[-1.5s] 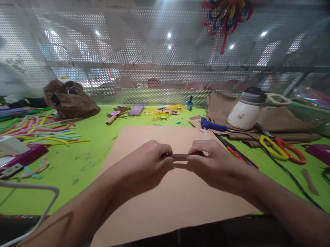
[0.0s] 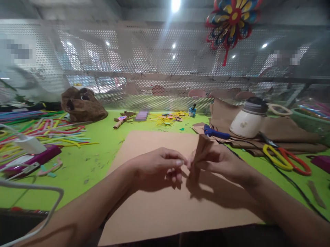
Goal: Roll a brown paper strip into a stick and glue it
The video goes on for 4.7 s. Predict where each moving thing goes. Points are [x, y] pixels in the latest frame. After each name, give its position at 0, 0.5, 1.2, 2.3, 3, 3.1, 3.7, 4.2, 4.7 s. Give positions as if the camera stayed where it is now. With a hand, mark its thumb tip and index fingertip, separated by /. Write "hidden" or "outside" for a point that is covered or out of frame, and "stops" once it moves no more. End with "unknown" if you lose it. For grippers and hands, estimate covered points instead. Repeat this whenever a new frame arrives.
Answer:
folded brown paper strip: [198, 155] [185, 168] [184, 172] [186, 173] [191, 174] [192, 173] [186, 174] [186, 173] [188, 172]
left hand: [184, 162]/[186, 166] [183, 169]/[184, 167] [179, 172]/[178, 173] [182, 172]/[179, 180] [182, 172]/[180, 180] [182, 172]/[180, 180] [181, 172]/[180, 182] [176, 173]/[178, 180] [179, 172]/[178, 179]
right hand: [197, 167]/[194, 169] [188, 173]/[190, 177] [191, 173]/[190, 175] [190, 177]/[195, 183] [202, 177]/[203, 182] [204, 176]/[204, 181] [194, 173]/[196, 177] [199, 175]/[202, 181] [197, 176]/[199, 179]

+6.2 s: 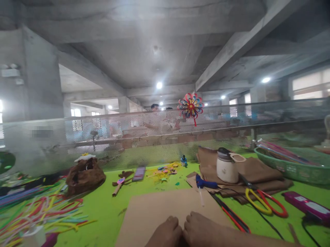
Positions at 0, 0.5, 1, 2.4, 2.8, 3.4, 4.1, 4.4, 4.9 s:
folded brown paper strip: hidden hidden hidden [175, 215] [177, 196] [174, 201] [174, 207] stops
right hand: [188, 241]/[191, 241] [187, 242]/[189, 242] [190, 241]/[191, 245] [189, 217]/[188, 222] [180, 203]/[180, 208] [177, 203]/[177, 211] [175, 210]/[177, 217] [174, 210]/[177, 220] [173, 208]/[177, 223]

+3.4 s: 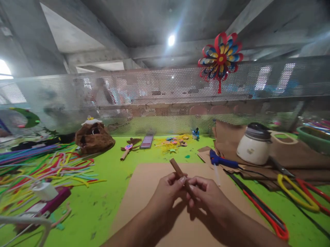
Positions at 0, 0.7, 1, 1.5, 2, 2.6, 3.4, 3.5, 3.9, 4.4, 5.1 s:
folded brown paper strip: [184, 180] [182, 185] [182, 187] [182, 187] [182, 190] [182, 192] [176, 192] [177, 193] [177, 191] [179, 182] [178, 184]
left hand: [187, 178]/[188, 179] [182, 175]/[183, 179] [178, 172]/[178, 177] [180, 173]/[181, 180] [176, 170]/[179, 175] [176, 171]/[178, 177] [169, 170]/[174, 176] [169, 170]/[173, 175] [168, 167]/[172, 172] [179, 174]/[180, 174] [181, 176]/[185, 179]
right hand: [187, 184]/[186, 190] [184, 191]/[186, 197] [184, 191]/[185, 199] [182, 188]/[185, 202] [181, 190]/[184, 204] [182, 191]/[186, 205] [180, 208]/[177, 207] [181, 210]/[176, 207] [181, 209]/[176, 206] [179, 197]/[178, 194] [193, 179]/[194, 184]

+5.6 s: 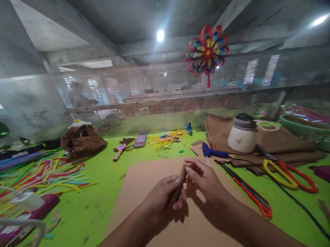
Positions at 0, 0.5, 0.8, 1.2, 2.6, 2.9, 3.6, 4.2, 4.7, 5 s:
folded brown paper strip: [178, 186] [168, 179] [169, 180] [166, 178] [154, 168] [163, 176] [178, 191] [169, 181] [176, 186] [178, 188]
thin yellow string: hidden hidden hidden hidden hidden [165, 211] [172, 178] [197, 187] [208, 190] [203, 185]
left hand: [183, 177]/[188, 184] [171, 171]/[176, 175] [169, 171]/[174, 174] [165, 169]/[169, 173] [158, 162]/[160, 163] [166, 168]/[169, 172] [175, 188]/[183, 196] [173, 173]/[177, 181] [181, 179]/[185, 186] [182, 180]/[186, 187]
right hand: [185, 168]/[183, 164] [183, 162]/[184, 167] [173, 151]/[174, 148] [165, 151]/[166, 148] unknown

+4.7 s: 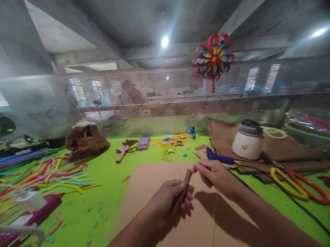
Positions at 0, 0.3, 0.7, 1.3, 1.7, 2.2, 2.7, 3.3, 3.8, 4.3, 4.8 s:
folded brown paper strip: [183, 191] [184, 192] [183, 193] [184, 194] [184, 194] [183, 192] [183, 190] [177, 185] stops
thin yellow string: [217, 196] [212, 190] [207, 185] [202, 186] [200, 180] [191, 184] [189, 186] [182, 182] [181, 190] stops
left hand: [187, 184]/[192, 191] [189, 184]/[193, 192] [187, 184]/[191, 192] [186, 184]/[192, 191] [187, 185]/[193, 193] [186, 184]/[193, 192] [187, 183]/[190, 189] [180, 174]/[185, 181] [178, 174]/[180, 176] stops
right hand: [194, 164]/[194, 175] [191, 176]/[197, 190] [194, 170]/[198, 183] [192, 177]/[197, 191] [193, 171]/[197, 183] [188, 183]/[194, 199] unknown

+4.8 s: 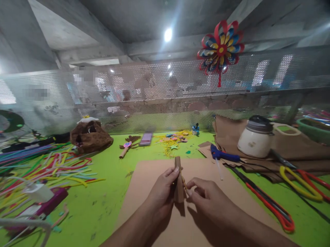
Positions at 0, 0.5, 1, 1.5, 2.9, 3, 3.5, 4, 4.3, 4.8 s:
folded brown paper strip: [178, 180] [179, 181] [179, 180] [177, 179] [180, 184] [180, 184] [186, 194] [188, 195] [188, 193] [183, 192]
thin yellow string: [185, 189] [185, 188] [185, 188] [182, 192] [192, 185] [191, 185] [193, 186] [195, 185] [195, 184] [188, 184]
left hand: [181, 169]/[182, 170] [182, 170]/[183, 171] [180, 169]/[182, 172] [177, 168]/[180, 169] [184, 174]/[190, 178] [186, 175]/[191, 179] [192, 182]/[199, 189] [193, 184]/[202, 192] [192, 183]/[200, 191] [188, 177]/[196, 186]
right hand: [187, 192]/[185, 196] [188, 193]/[179, 175] [188, 190]/[179, 180] [182, 196]/[188, 194] [199, 184]/[199, 190] [199, 181]/[199, 188] [201, 175]/[200, 180] [202, 172]/[201, 175] [201, 172]/[199, 177] [187, 178]/[190, 188]

